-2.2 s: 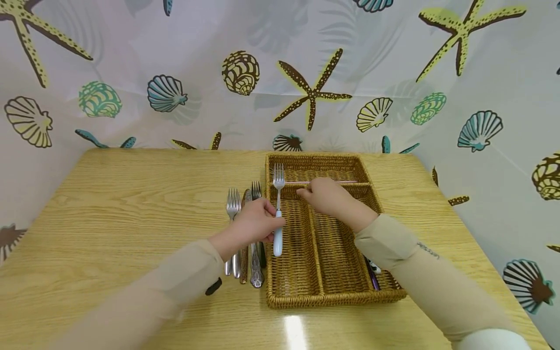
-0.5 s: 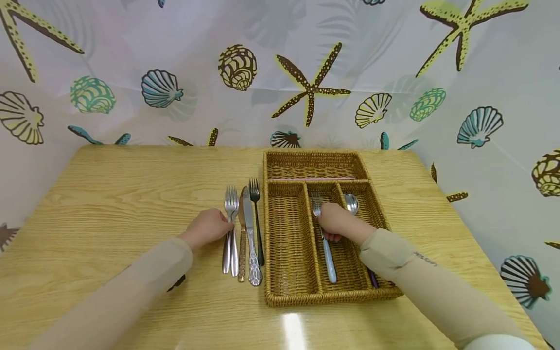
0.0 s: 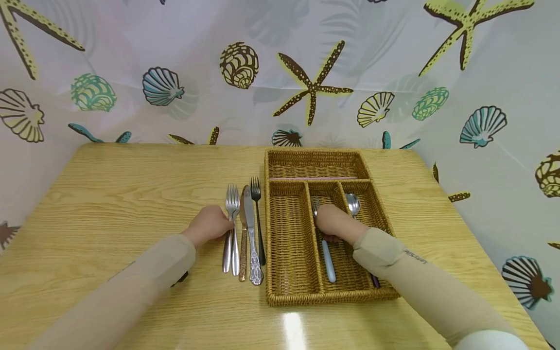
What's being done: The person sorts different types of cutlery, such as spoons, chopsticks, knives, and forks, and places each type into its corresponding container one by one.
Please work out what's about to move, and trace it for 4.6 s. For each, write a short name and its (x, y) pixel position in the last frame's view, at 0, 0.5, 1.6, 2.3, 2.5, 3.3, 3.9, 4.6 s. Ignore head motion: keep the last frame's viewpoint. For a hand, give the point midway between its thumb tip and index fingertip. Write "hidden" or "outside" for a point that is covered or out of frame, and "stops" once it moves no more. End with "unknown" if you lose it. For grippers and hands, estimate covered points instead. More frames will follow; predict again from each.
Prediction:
silver fork: (229, 232) (224, 231) (244, 219) (275, 224) (285, 223) (312, 221) (328, 233) (324, 241)
left hand: (230, 224) (227, 224) (249, 212) (279, 218) (286, 217) (239, 219) (235, 231) (235, 225)
right hand: (324, 229) (323, 222) (314, 207) (285, 211) (283, 210) (310, 210) (325, 220) (327, 228)

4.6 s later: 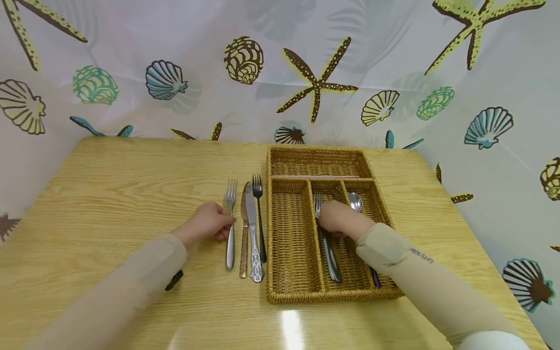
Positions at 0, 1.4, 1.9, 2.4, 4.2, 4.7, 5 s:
silver fork: (231, 225) (285, 220) (307, 217) (322, 220) (326, 237) stops
black fork: (260, 217) (260, 217) (260, 217) (261, 216) hidden (253, 210) (252, 203)
left hand: (237, 222) (290, 214) (264, 209) (261, 218) unknown
right hand: (329, 226) (287, 205) (304, 204) (319, 208) stops

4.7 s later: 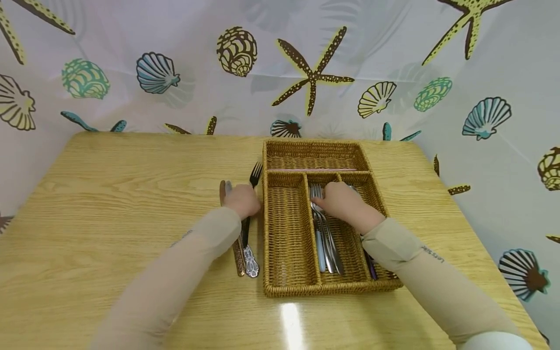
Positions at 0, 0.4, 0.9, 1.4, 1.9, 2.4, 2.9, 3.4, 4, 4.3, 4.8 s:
black fork: (249, 205) (248, 199) (249, 190) (258, 186) (274, 191) (300, 208) (313, 210) (331, 221) (324, 230) stops
left hand: (253, 206) (251, 200) (253, 194) (263, 188) (277, 195) (300, 209) (303, 209) (247, 225) (249, 237) (250, 235) (253, 230)
right hand: (320, 203) (319, 203) (321, 202) (319, 194) (312, 191) (303, 191) (313, 195) (325, 205) (320, 213) (320, 214) (317, 211)

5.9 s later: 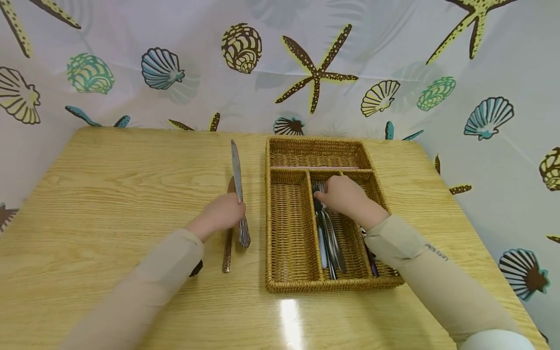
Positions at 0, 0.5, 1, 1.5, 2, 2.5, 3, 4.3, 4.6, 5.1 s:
ornate silver knife: (240, 195) (245, 194) (268, 202) (286, 208) (290, 210) (298, 217) (291, 226) (281, 232) stops
copper knife: (229, 226) (229, 226) (229, 226) (229, 226) (229, 226) (229, 226) (229, 222) (225, 212) (226, 207) (232, 200)
left hand: (245, 208) (250, 203) (270, 211) (289, 216) (279, 217) (238, 224) (231, 232) (230, 224) (229, 219) (234, 211)
right hand: (322, 199) (310, 196) (294, 196) (288, 202) (294, 204) (300, 211) (291, 220) (285, 212) (287, 210) (287, 205)

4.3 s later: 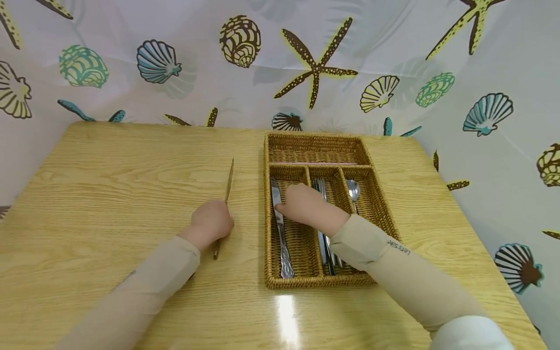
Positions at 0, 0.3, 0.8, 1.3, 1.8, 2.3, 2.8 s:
copper knife: (224, 209) (225, 203) (230, 196) (239, 198) (261, 201) (278, 202) (285, 223)
left hand: (229, 221) (227, 216) (233, 208) (241, 209) (263, 211) (267, 206) (258, 203)
right hand: (285, 209) (287, 206) (286, 201) (283, 199) (270, 200) (281, 202) (285, 220)

